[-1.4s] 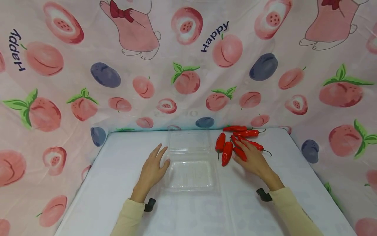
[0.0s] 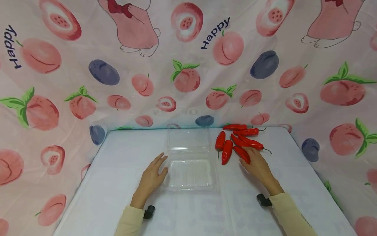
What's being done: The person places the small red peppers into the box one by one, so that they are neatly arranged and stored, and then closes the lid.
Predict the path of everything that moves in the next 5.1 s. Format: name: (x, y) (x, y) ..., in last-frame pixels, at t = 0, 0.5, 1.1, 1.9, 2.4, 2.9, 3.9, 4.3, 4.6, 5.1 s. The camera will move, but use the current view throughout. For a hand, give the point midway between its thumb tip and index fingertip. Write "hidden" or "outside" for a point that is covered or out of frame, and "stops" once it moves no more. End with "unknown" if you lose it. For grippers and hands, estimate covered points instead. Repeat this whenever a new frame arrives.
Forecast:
red pepper: (242, 154) (242, 154) (241, 154) (243, 154) (244, 153) (243, 152) (228, 153) (221, 154) (217, 155) (209, 159)
right hand: (243, 154) (243, 156) (244, 156) (247, 154) (248, 152) (245, 151) (231, 152) (224, 154) (220, 154) (214, 158)

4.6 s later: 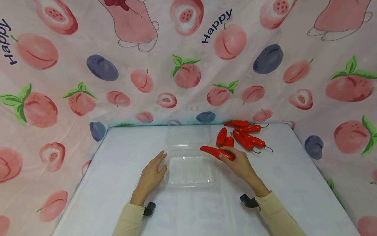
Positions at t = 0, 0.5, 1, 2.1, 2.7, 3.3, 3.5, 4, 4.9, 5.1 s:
red pepper: (217, 153) (210, 157) (205, 160) (192, 168) (187, 173) (186, 178) stops
right hand: (221, 152) (214, 156) (209, 159) (196, 166) (191, 170) (190, 176) (190, 177) (191, 173) (197, 166) (199, 164)

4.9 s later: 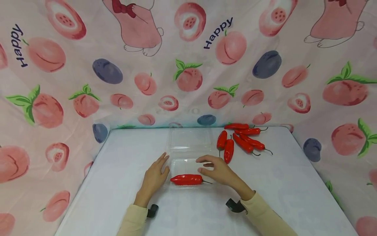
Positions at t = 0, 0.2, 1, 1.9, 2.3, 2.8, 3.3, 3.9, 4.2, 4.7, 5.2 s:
right hand: (198, 166) (200, 165) (215, 154) (230, 149) (235, 147) (241, 144) (247, 143) (250, 143) (248, 144) stops

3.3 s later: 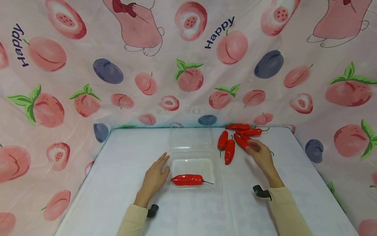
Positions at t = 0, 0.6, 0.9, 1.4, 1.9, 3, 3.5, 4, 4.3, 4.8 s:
red pepper: (243, 144) (243, 144) (243, 143) (243, 143) (242, 144) (247, 141) (244, 140) (241, 139) (238, 138) (230, 140)
right hand: (249, 143) (251, 144) (249, 145) (246, 145) (247, 145) (252, 142) (250, 141) (247, 139) (244, 140) (237, 141)

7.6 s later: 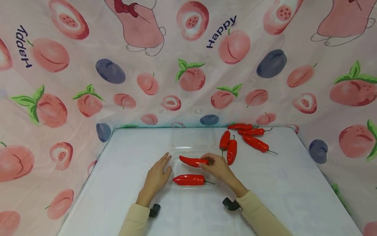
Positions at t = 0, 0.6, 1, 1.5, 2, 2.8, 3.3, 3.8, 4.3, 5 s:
red pepper: (194, 162) (191, 167) (190, 169) stops
right hand: (201, 162) (198, 166) (197, 167) (196, 170) (196, 168) (202, 160) (211, 156) (220, 152) (228, 148) (237, 144)

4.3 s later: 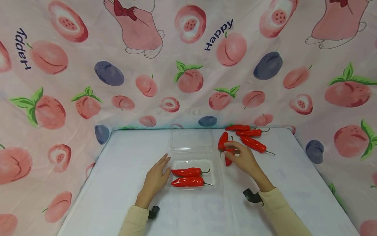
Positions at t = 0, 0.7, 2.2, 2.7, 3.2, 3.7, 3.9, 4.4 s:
right hand: (226, 149) (235, 145) (256, 139) (260, 139) (263, 139) (262, 141) (261, 142) (260, 144)

